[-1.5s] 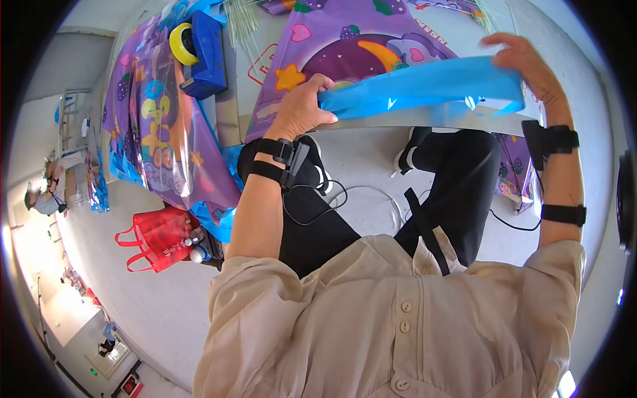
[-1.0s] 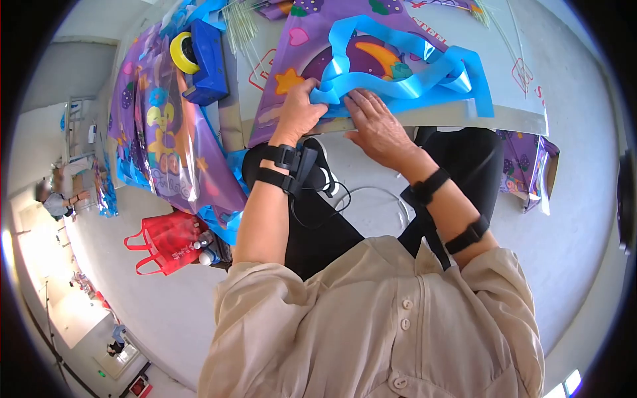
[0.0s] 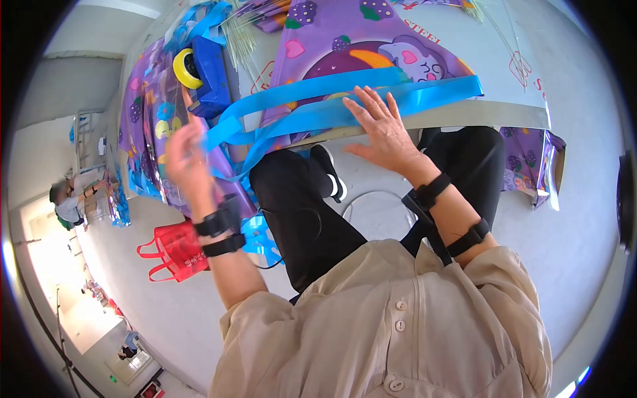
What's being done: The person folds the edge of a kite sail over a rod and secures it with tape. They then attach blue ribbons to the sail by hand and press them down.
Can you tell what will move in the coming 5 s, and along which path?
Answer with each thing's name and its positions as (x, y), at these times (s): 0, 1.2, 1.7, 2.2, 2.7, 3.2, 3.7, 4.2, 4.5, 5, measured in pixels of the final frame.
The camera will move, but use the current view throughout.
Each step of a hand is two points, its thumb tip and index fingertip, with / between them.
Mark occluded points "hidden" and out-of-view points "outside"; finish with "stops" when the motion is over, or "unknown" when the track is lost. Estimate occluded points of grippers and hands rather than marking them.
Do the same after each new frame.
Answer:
blue ribbon tails: (318, 107) (335, 101) (330, 100) (315, 102) (314, 106) (299, 113) (335, 88) (348, 75) stops
left hand: (201, 134)/(195, 126) (318, 122)/(321, 110) (321, 126)/(320, 116) (310, 120)/(313, 111) (300, 124)/(301, 122) (241, 134)/(246, 132) (444, 175)/(444, 167) (337, 122)/(319, 115) (321, 122)/(313, 119) (327, 127)/(324, 128)
right hand: (349, 145)/(345, 99) (451, 112)/(458, 72) (396, 126)/(388, 94) (346, 118)/(334, 99) (341, 143)/(329, 109) (325, 144)/(328, 120) (331, 94)/(335, 100) (336, 92)/(336, 102) (330, 101)/(337, 101) (328, 91)/(334, 92)

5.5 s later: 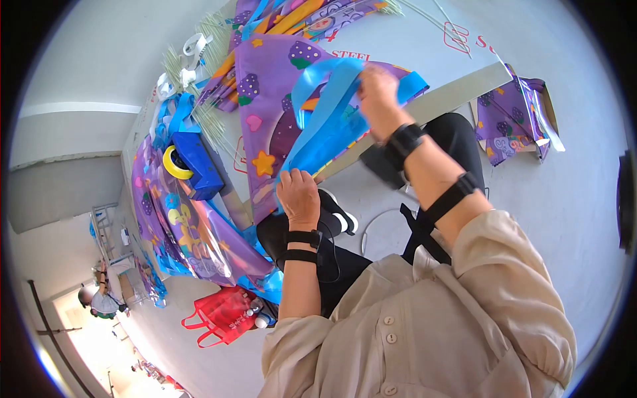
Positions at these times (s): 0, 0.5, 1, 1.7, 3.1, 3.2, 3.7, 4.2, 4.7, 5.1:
blue ribbon tails: (333, 114) (380, 108) (370, 113) (372, 117) (411, 70) (401, 71) (346, 129) (322, 131) (333, 144) (331, 143)
left hand: (306, 179)/(304, 182) (302, 177)/(301, 180) (298, 183)/(299, 181) (301, 187)/(299, 188) (419, 69)/(409, 45) (405, 69)/(395, 41) (266, 168)/(253, 156) (383, 107)/(383, 71) (370, 117)/(369, 98) (370, 118)/(368, 100)
right hand: (362, 70)/(361, 65) (439, 64)/(446, 67) (438, 46)/(450, 33) (379, 149)/(374, 103) (392, 134)/(377, 104) (393, 131)/(379, 104) (395, 138)/(384, 108) (396, 143)/(387, 111) (402, 142)/(387, 113) (394, 125)/(381, 93)

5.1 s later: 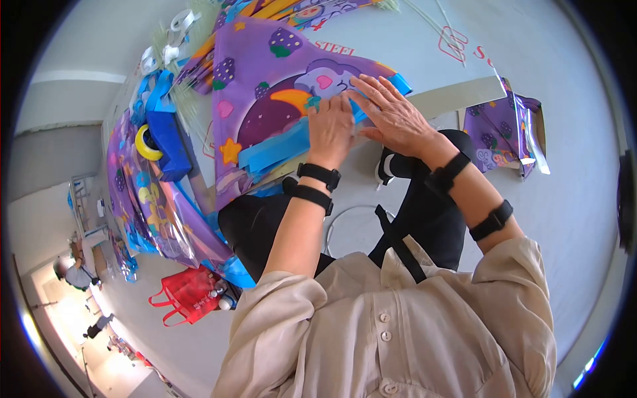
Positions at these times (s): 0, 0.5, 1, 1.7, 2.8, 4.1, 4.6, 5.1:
blue ribbon tails: (297, 139) (319, 127) (315, 129) (314, 125) (306, 108) hidden hidden hidden
left hand: (342, 117)/(343, 97) (298, 138)/(297, 119) (286, 174)/(269, 139) (282, 169)/(266, 150) (260, 151)/(257, 142) (294, 123)/(285, 129) (290, 127)/(282, 127) (286, 130)/(280, 127)
right hand: (365, 128)/(355, 93) (362, 126)/(354, 90) (366, 121)/(362, 84) (388, 105)/(371, 85) (373, 89)/(373, 84) (366, 86)/(375, 84) (379, 84)/(380, 81) (309, 153)/(292, 126)

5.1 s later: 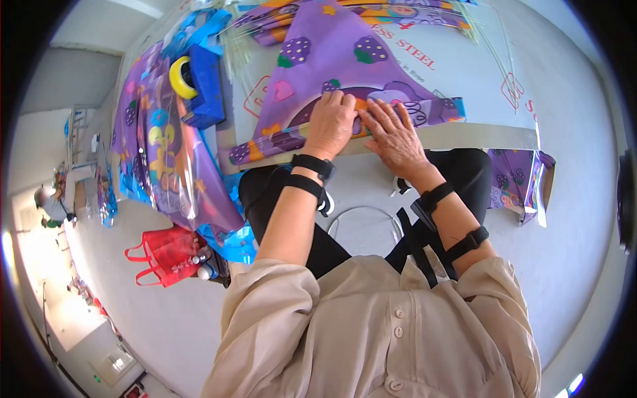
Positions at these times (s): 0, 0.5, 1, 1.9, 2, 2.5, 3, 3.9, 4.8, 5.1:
thin translucent kite rod: hidden hidden hidden (213, 50) (202, 47) (309, 126) (356, 115) (353, 121) (326, 130) (327, 129)
left hand: (353, 112)/(349, 107) (344, 157)/(334, 121) (203, 109)/(200, 107) (226, 70)/(228, 76) (206, 76)/(207, 80) (231, 144)/(232, 140) (248, 150)/(248, 150) (249, 152)/(248, 155) (206, 145)/(204, 143) (182, 110)/(180, 110)
right hand: (369, 143)/(363, 111) (375, 140)/(374, 104) (373, 150)/(372, 107) (368, 150)/(372, 105) (370, 150)/(372, 104) (377, 147)/(377, 107) (386, 144)/(394, 108) (385, 141)/(387, 111) (385, 136)/(381, 114) (386, 135)/(380, 113)

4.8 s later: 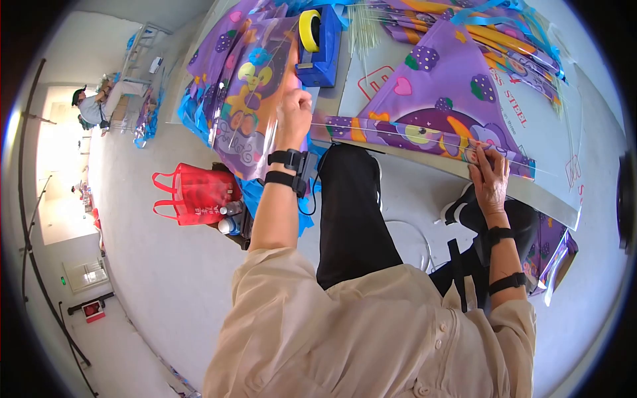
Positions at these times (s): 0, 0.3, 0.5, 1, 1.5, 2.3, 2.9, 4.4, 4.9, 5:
purple printed kite sail: (440, 99) (440, 99) (440, 99) (440, 99) (440, 99) (440, 99) (440, 99) (446, 101) (501, 105) (502, 103)
thin translucent kite rod: (428, 140) (429, 140) (429, 138) (431, 136) (460, 144) (467, 148) (467, 146) hidden hidden hidden
piece of clear tape: hidden hidden (301, 60) (311, 84) (458, 144) (454, 142) (453, 141) hidden hidden hidden
left hand: (309, 102)/(308, 99) (298, 57)/(296, 57) (301, 52)/(299, 57) (311, 81)/(307, 85) (456, 140)/(458, 144) (453, 146)/(449, 143) (449, 137)/(438, 133) (433, 124)/(441, 116) (418, 105)/(421, 88) (432, 108)/(442, 84)
right hand: (475, 167)/(480, 147) (476, 166)/(479, 146) (475, 166)/(480, 146) (474, 165)/(480, 146) (476, 168)/(483, 149) (477, 169)/(485, 152) (477, 169)/(485, 151) (475, 133)/(473, 126) (535, 131)/(529, 127) (538, 131)/(535, 129)

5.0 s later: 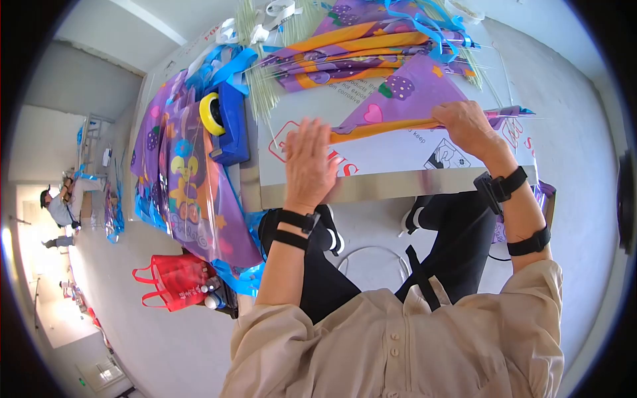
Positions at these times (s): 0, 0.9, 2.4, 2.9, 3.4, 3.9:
purple printed kite sail: (416, 101) (364, 14) stops
purple printed kite sail: (191, 181) (191, 181) (192, 183) (190, 308) (266, 359) outside
left hand: (329, 153)/(326, 129) (276, 150)/(273, 142) (157, 140)/(154, 139) (150, 282)/(136, 278) (190, 325)/(180, 317) (239, 392)/outside

